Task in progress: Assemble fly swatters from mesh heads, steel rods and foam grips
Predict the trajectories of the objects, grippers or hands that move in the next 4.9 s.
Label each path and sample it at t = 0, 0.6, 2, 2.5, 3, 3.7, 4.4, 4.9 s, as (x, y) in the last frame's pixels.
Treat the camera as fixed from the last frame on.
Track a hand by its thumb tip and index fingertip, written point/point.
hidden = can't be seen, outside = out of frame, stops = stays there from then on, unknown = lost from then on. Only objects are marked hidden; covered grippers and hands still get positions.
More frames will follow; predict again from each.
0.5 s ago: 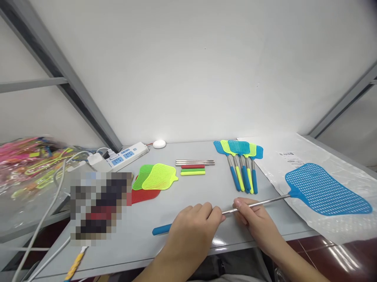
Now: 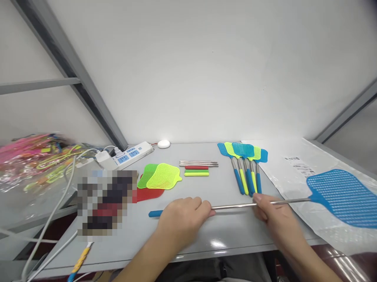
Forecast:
blue fly swatter: (274, 203) (285, 202) (292, 196) (289, 202) (262, 200) (275, 201) (259, 200) (249, 197)
left hand: (211, 211)/(202, 215) (214, 213)/(206, 216) (204, 210)/(189, 213) (188, 210)/(180, 211) (160, 214)/(161, 211) (161, 208)/(166, 213) (173, 211)/(171, 216) (152, 203)/(153, 216)
right hand: (256, 193)/(270, 216) (250, 194)/(260, 215) (274, 187)/(279, 204) (256, 191)/(264, 212) (254, 190)/(247, 201) (252, 196)/(257, 208) (231, 204)/(230, 206) (257, 191)/(253, 194)

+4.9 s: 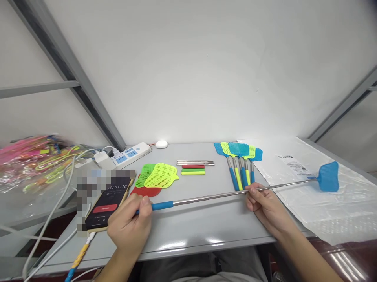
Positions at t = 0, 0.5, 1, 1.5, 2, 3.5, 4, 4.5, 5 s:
blue fly swatter: (242, 193) (261, 192) (269, 199) (265, 206) (251, 187) (242, 191) (235, 198) (210, 186) (214, 186)
left hand: (149, 199)/(150, 212) (161, 196)/(159, 211) (185, 208)/(178, 210) (184, 213)/(176, 211) (165, 200)/(160, 204) unknown
right hand: (249, 187)/(246, 191) (249, 189)/(251, 193) (233, 201)/(239, 206) (225, 208)/(225, 209) (269, 183)/(262, 176) (278, 178)/(263, 175) (242, 187)/(222, 184) (225, 183)/(205, 181) (241, 178)/(237, 182)

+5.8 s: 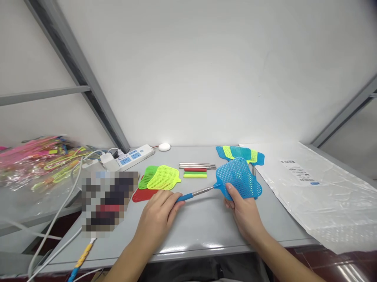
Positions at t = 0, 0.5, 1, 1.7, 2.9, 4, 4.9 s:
blue fly swatter: (213, 187) (210, 192) (223, 166) (244, 164) (247, 165) (241, 170) (241, 170)
neon yellow foam grip: (195, 176) (195, 176) (195, 176) (195, 176) (195, 176) (195, 177) (196, 189)
telescopic steel rod: (197, 164) (197, 164) (197, 164) (197, 164) (197, 164) (197, 165) (202, 156)
left hand: (181, 204)/(183, 197) (185, 209)/(185, 208) (220, 175)/(215, 184) (244, 166)/(239, 168) (244, 170)/(238, 176) (191, 183)/(192, 182) (196, 190)/(195, 189)
right hand: (229, 184)/(231, 184) (222, 187)/(225, 193) (235, 183)/(233, 167) (257, 185)/(254, 177) (255, 186)/(252, 179) (208, 163)/(208, 166) (208, 155)/(209, 157)

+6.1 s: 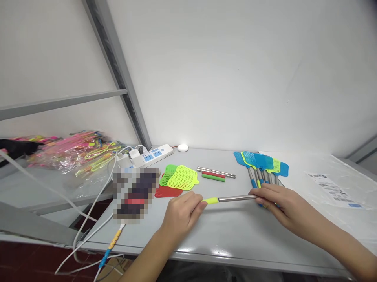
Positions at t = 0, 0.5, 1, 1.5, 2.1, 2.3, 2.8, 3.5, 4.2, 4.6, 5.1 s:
neon yellow mesh head: (183, 178) (183, 178) (183, 178) (183, 178) (183, 178) (183, 178) (183, 178) (184, 180) (252, 194) (286, 202) (284, 201)
neon yellow foam grip: (204, 202) (201, 203) (210, 214) (193, 207) (194, 213) (190, 212) (169, 207) hidden hidden hidden hidden
telescopic steel rod: (242, 198) (239, 199) (239, 212) (218, 205) (211, 210) (207, 209) (189, 200) (165, 190) (215, 194) (234, 207) (235, 211)
left hand: (202, 202)/(201, 208) (203, 204)/(200, 210) (217, 217)/(209, 218) (168, 176)/(192, 181) (164, 177)/(195, 190) (161, 178)/(191, 190) (176, 198)/(178, 206) (168, 192)/(171, 200) (216, 198)/(219, 207) (224, 211)/(227, 207) (228, 216)/(227, 213)
right hand: (259, 199)/(249, 196) (261, 200)/(251, 198) (254, 214)/(247, 211) (224, 208)/(225, 215) (215, 211)/(218, 217) (208, 210)/(214, 214) (177, 202)/(181, 202) (176, 185)/(186, 170) (265, 187)/(259, 184) (286, 202)/(281, 198) (291, 203)/(283, 211)

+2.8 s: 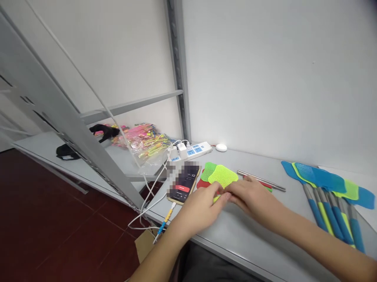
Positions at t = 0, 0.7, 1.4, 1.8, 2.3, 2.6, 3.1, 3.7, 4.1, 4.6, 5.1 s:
neon yellow mesh head: (223, 177) (225, 178) (319, 212) outside (372, 236) (375, 238) outside (373, 236) (373, 235) (374, 236) (368, 234)
telescopic steel rod: (236, 198) (212, 182) (268, 200) (289, 220) (289, 225) (288, 225) (289, 227) (290, 226) (288, 225) stops
left hand: (229, 192)/(226, 200) (215, 185)/(217, 193) (272, 204)/(272, 215) (277, 220)/(279, 217) (281, 228)/(277, 223) (280, 230)/(276, 223) (279, 230)/(276, 227) (280, 229)/(277, 225) (278, 230)/(275, 227) (278, 229)/(275, 227) (277, 227)/(275, 223)
right hand: (226, 196)/(228, 197) (216, 180)/(226, 168) (347, 210)/(329, 203) outside/(370, 230) outside/(371, 248) outside/(362, 241) outside/(367, 245) outside/(360, 243) outside/(361, 242) (376, 241)/(360, 243) (371, 239)/(359, 243)

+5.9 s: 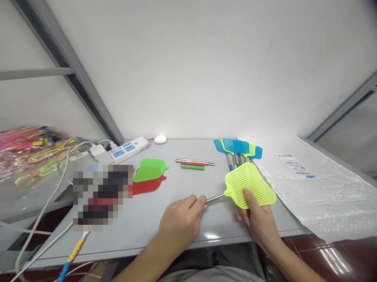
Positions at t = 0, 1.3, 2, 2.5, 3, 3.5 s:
neon yellow mesh head: (249, 186) (233, 175) (246, 189) (270, 182) (298, 174) (323, 173)
neon yellow foam grip: hidden hidden (159, 223) (156, 212) (127, 198) (139, 205)
telescopic steel rod: (210, 201) (201, 198) (213, 200) (214, 194) (212, 186) (227, 187)
left hand: (202, 206)/(205, 201) (195, 204)/(198, 210) (211, 203)/(207, 208) (208, 200)/(207, 199) (186, 190)/(183, 193) (200, 194)/(193, 197)
right hand: (245, 189)/(242, 198) (215, 183)/(215, 197) (216, 191)/(224, 206) unknown

